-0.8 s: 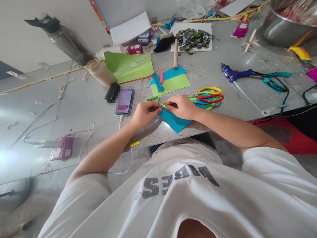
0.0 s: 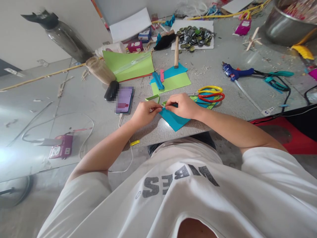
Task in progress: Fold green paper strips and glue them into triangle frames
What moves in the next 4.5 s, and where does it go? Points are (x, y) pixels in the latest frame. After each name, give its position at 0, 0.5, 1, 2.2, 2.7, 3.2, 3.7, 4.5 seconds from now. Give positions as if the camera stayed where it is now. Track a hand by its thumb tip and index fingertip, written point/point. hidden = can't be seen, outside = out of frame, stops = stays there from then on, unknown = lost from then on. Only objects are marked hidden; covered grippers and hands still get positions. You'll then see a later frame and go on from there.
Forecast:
blue paper sheet: (174, 118) (172, 117) (172, 117) (172, 113) (171, 112) (172, 109) (172, 111) (169, 105)
left hand: (160, 109)/(161, 112) (160, 109)/(161, 110) (157, 108)/(159, 108) (158, 104)/(156, 107) (154, 99)/(155, 101) stops
right hand: (164, 108)/(164, 111) (164, 107)/(164, 110) (164, 107)/(164, 109) (166, 102)/(165, 105) (165, 103)/(164, 103) (164, 105)/(166, 102) (165, 104)/(167, 103) (161, 106)/(169, 104)

